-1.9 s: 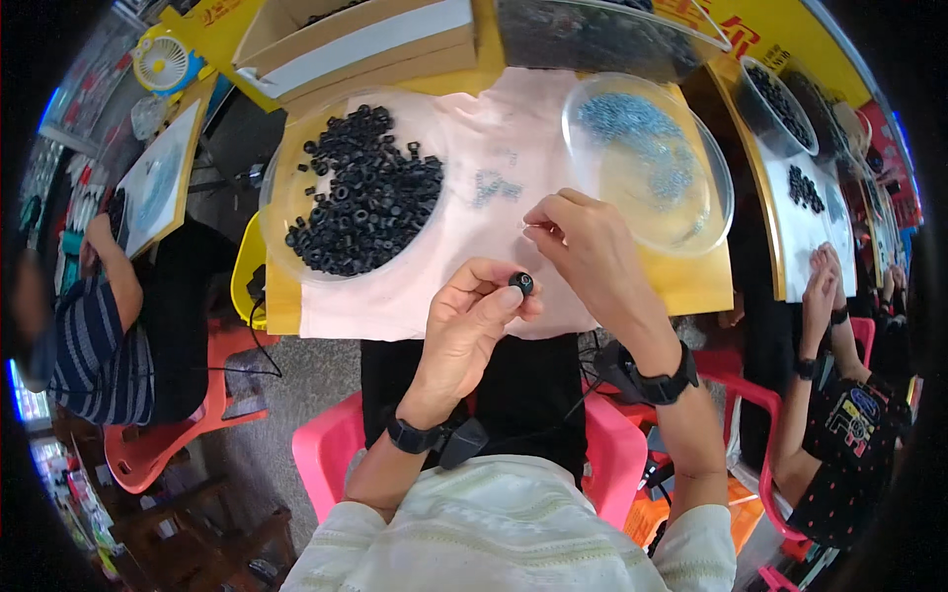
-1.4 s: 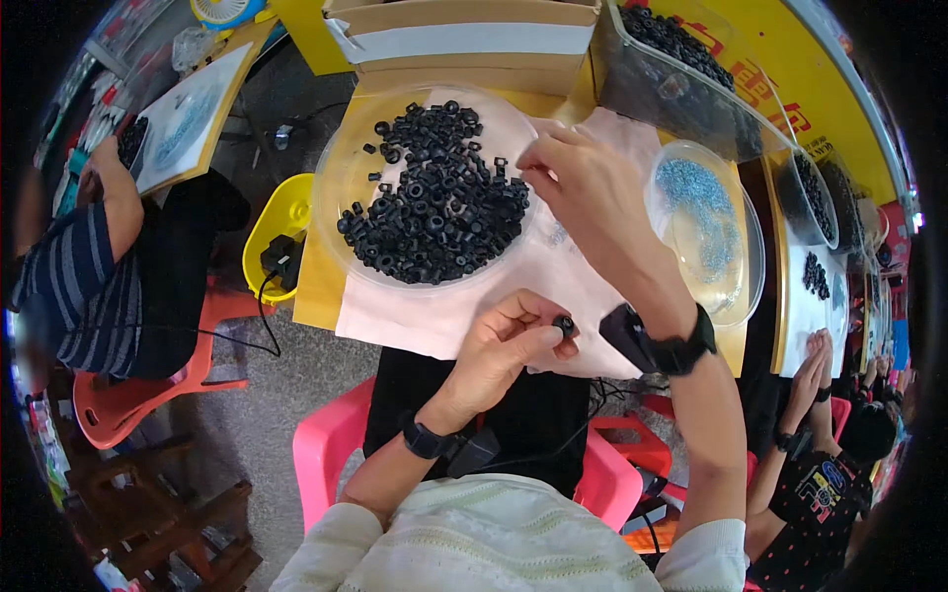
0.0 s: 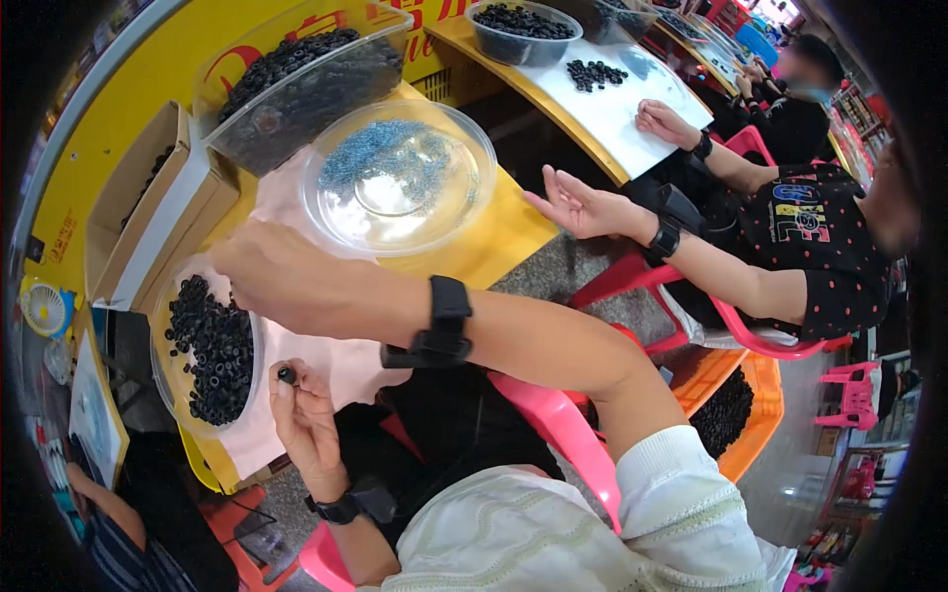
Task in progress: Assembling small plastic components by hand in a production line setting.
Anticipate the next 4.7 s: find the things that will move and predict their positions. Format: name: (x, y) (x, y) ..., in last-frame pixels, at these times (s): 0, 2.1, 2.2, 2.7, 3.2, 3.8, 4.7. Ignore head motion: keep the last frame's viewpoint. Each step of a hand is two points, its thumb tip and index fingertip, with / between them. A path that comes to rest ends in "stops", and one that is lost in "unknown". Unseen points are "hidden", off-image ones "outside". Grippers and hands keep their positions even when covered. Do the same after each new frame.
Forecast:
black plastic cord-lock body: (287, 376) (438, 224) (453, 222) (372, 270) (284, 307) (276, 320) (338, 352)
black plastic cord-lock plunger: hidden (496, 206) (493, 217) (466, 238) hidden hidden (342, 337)
left hand: (282, 386)/(284, 370) (427, 235)/(432, 215) (445, 233)/(449, 215) (355, 276)/(379, 257) (279, 316)/(298, 297) (263, 329)/(286, 304) (332, 370)/(326, 339)
right hand: (240, 284)/(238, 271) (501, 221)/(494, 192) (498, 228)/(489, 201) (471, 245)/(460, 225) (382, 370)/(354, 342) (384, 361)/(357, 330) (351, 337)/(332, 320)

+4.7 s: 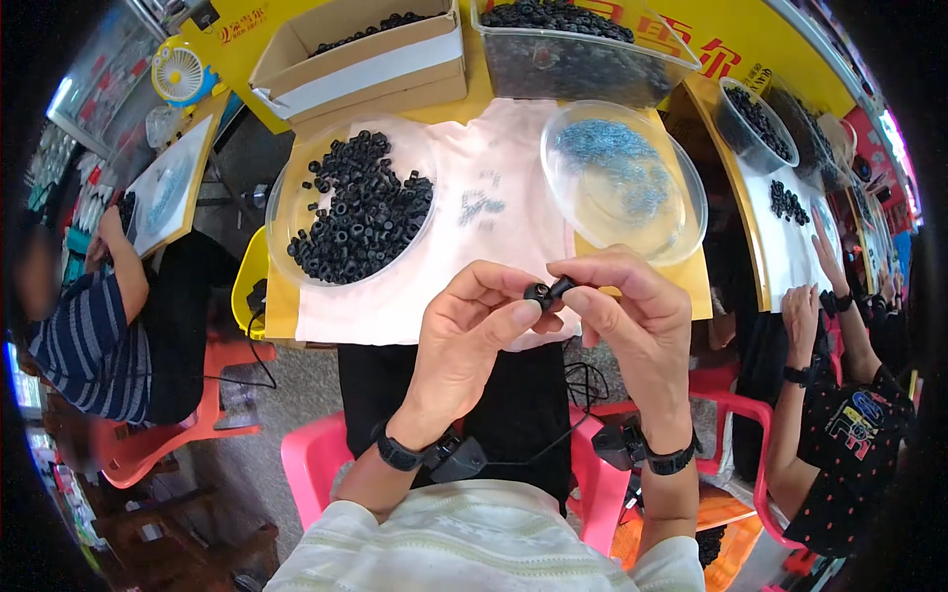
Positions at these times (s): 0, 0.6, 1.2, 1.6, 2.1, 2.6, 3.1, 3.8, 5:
black plastic cord-lock body: (538, 296) (524, 294) (521, 300) (525, 311) (537, 320) (536, 309) (527, 310) hidden (502, 313)
black plastic cord-lock plunger: (560, 287) (538, 285) (530, 287) (532, 294) (539, 308) (542, 304) hidden hidden (505, 307)
left hand: (525, 308)/(529, 278) (515, 311)/(512, 279) (501, 300)/(504, 293) (507, 309)/(511, 304) (517, 316)/(529, 314) (521, 297)/(534, 296) (509, 298)/(520, 296) (496, 339)/(514, 337) (479, 306)/(507, 317)
right hand: (570, 293)/(559, 266) (542, 298)/(535, 274) (533, 317)/(528, 270) (534, 328)/(538, 279) (538, 334)/(546, 302) (538, 324)/(546, 289) (512, 334)/(522, 277) (502, 363)/(520, 338) (492, 327)/(499, 297)

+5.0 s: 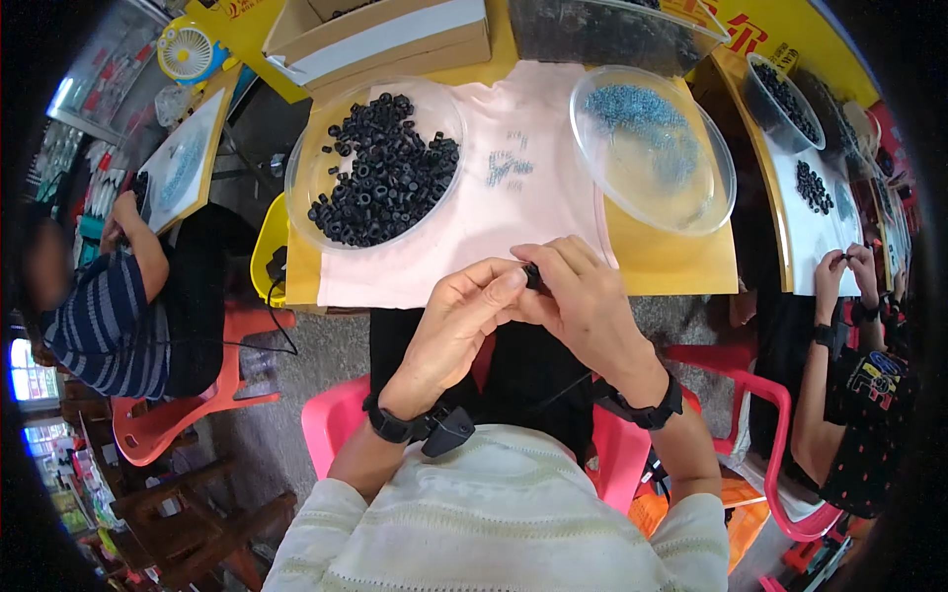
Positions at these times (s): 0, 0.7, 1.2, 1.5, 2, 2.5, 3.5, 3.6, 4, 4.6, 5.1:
black plastic cord-lock body: (530, 277) outside hidden hidden hidden hidden hidden hidden hidden hidden hidden
black plastic cord-lock plunger: (533, 271) outside hidden hidden hidden hidden hidden hidden hidden hidden hidden
black plastic cord-lock body: hidden hidden hidden hidden (398, 186) (471, 257) (487, 268) (490, 270) (497, 273) (501, 265) (504, 259)
small metal spring: hidden hidden hidden hidden hidden (536, 233) (510, 261) (510, 262) (510, 266) (507, 261) (505, 257)
left hand: (508, 269)/(536, 282) (350, 174)/(367, 171) (409, 190)/(403, 173) (409, 200)/(403, 181) (407, 196)/(394, 172) (452, 270)/(462, 230) (489, 287)/(482, 239) (487, 286)/(481, 247) (493, 290)/(493, 251) (475, 267)/(481, 240) (494, 267)/(500, 243)
right hand: (520, 291)/(528, 261) outside (557, 58)/(559, 52) (531, 190)/(530, 182) (531, 192)/(533, 183) (557, 229)/(549, 212) (525, 267)/(521, 247) (525, 267)/(521, 247) (521, 270)/(517, 254) (501, 284)/(482, 242) (457, 125)/(456, 124)

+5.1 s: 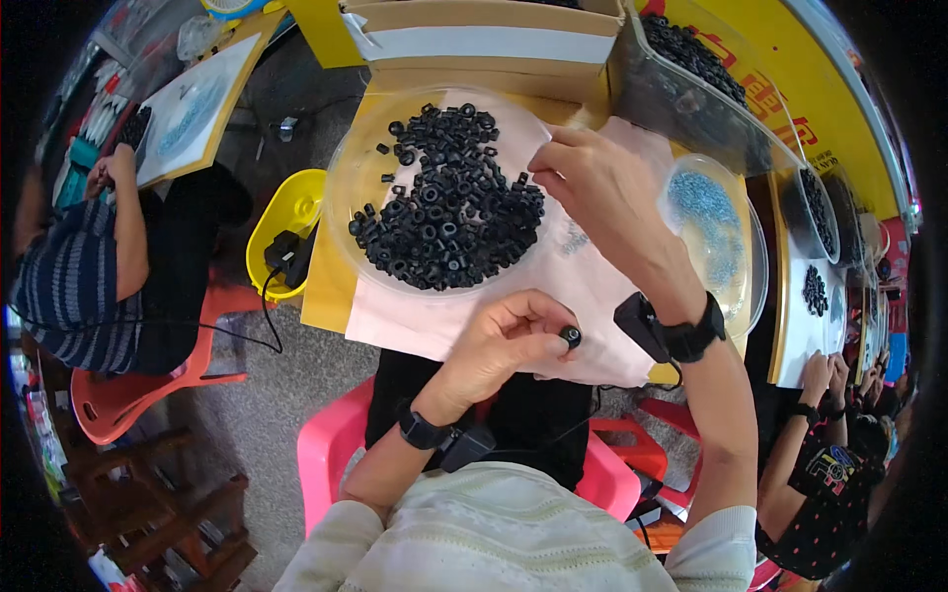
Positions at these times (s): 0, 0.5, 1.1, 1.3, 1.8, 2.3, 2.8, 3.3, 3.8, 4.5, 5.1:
black plastic cord-lock body: (570, 337) (578, 344) (575, 328) (586, 351) (588, 368) (589, 367) (588, 371) (588, 366) (603, 372) (601, 361) (607, 355)
small metal spring: (572, 336) (581, 342) (579, 326) (590, 349) hidden hidden hidden hidden hidden hidden hidden
black plastic cord-lock plunger: hidden (521, 177) (615, 299) (620, 352) (615, 388) (623, 374) (610, 369) (604, 358) (612, 360) (603, 354) (598, 348)
left hand: (559, 343)/(568, 319) (566, 352)/(574, 330) (561, 338)/(568, 309) (569, 361)/(581, 333) (576, 380)/(585, 351) (578, 379)/(584, 349) (577, 380)/(586, 353) (567, 367)/(581, 355) (586, 370)/(594, 359) (584, 363)/(594, 357) (597, 347)/(604, 338)
right hand: (551, 176)/(549, 173) (535, 180)/(531, 171) (622, 313)/(617, 289) (633, 360)/(626, 340) (628, 390)/(627, 377) (631, 381)/(640, 364) (616, 378)/(619, 364) (613, 369)/(613, 351) (607, 382)/(626, 356) (600, 377)/(621, 357) (599, 376)/(623, 350)

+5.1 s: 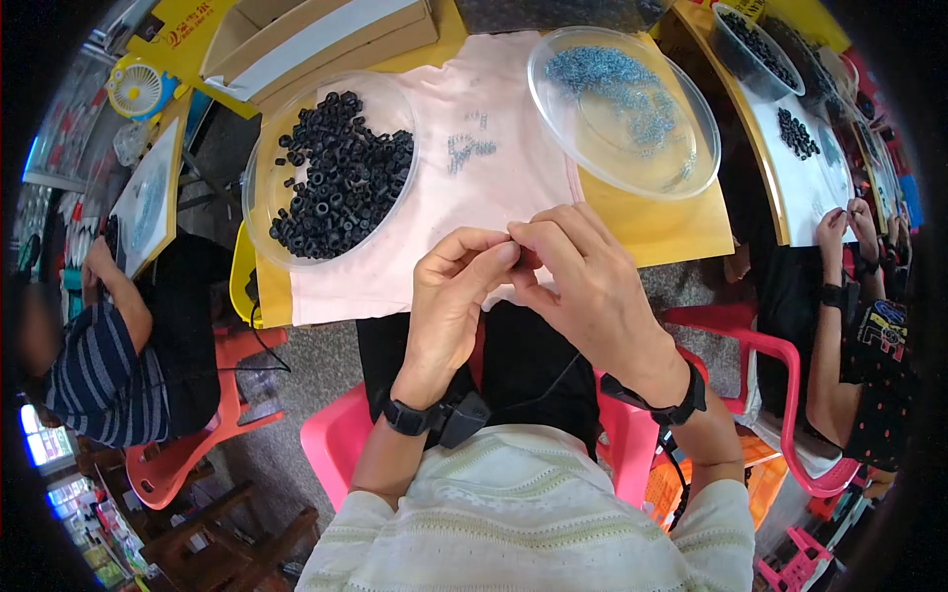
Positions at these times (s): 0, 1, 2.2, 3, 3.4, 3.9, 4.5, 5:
black plastic cord-lock body: (518, 253) (497, 251) hidden hidden hidden hidden hidden (532, 235)
black plastic cord-lock plunger: (511, 250) (502, 244) hidden hidden hidden hidden hidden (537, 229)
left hand: (503, 248)/(512, 237) (488, 258)/(493, 233) (495, 269)/(496, 247) (544, 264)/(547, 226) (567, 270)/(566, 240) (560, 274)/(566, 244) (507, 258)/(488, 202) (531, 248)/(527, 212)
right hand: (522, 279)/(525, 239) (520, 267)/(515, 233) (492, 231)/(497, 186) (468, 237)/(448, 183) (473, 243)/(454, 188) (474, 236)/(456, 183) (512, 172)/(498, 137) (533, 140)/(473, 144)

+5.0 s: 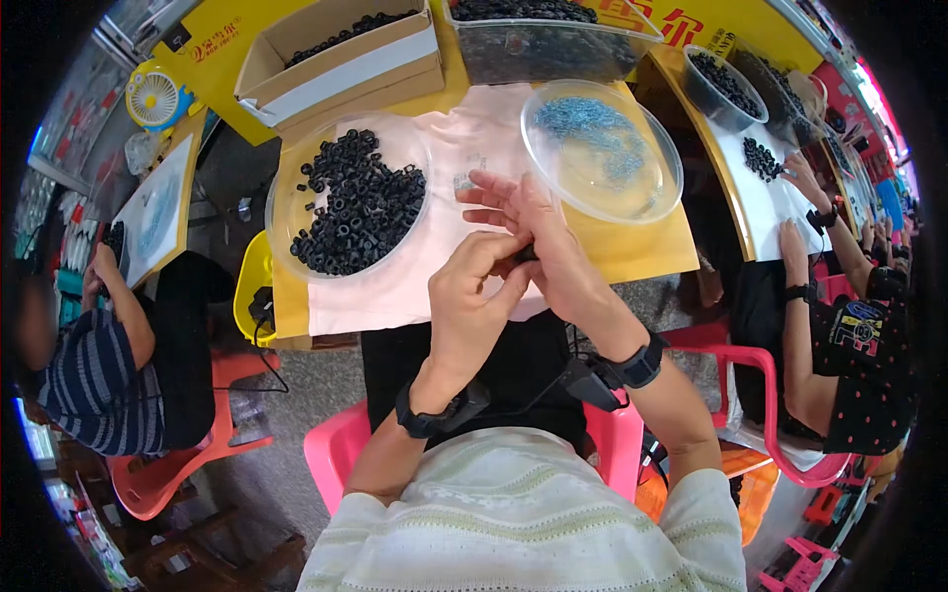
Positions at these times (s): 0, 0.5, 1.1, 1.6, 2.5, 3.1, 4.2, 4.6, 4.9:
black plastic cord-lock body: (524, 255) (462, 229) (482, 234) outside hidden hidden hidden hidden hidden
black plastic cord-lock plunger: (529, 250) (470, 223) (483, 228) outside hidden hidden hidden hidden hidden
small metal spring: hidden hidden hidden hidden hidden (487, 184) (480, 209) (487, 223) (486, 230)
left hand: (524, 266)/(520, 236) (456, 237)/(460, 222) (470, 236)/(472, 228) (368, 173)/(367, 165) (387, 211)/(383, 193) (382, 221)/(378, 206) (473, 230)/(470, 206) (479, 235)/(477, 224) (370, 232)/(365, 218)
right hand: (527, 178)/(477, 181) (506, 233)/(500, 212) (494, 253)/(488, 217) outside (499, 193)/(499, 182) (496, 187)/(499, 185) (487, 208)/(486, 205) (495, 220)/(491, 218) (492, 228)/(492, 229)

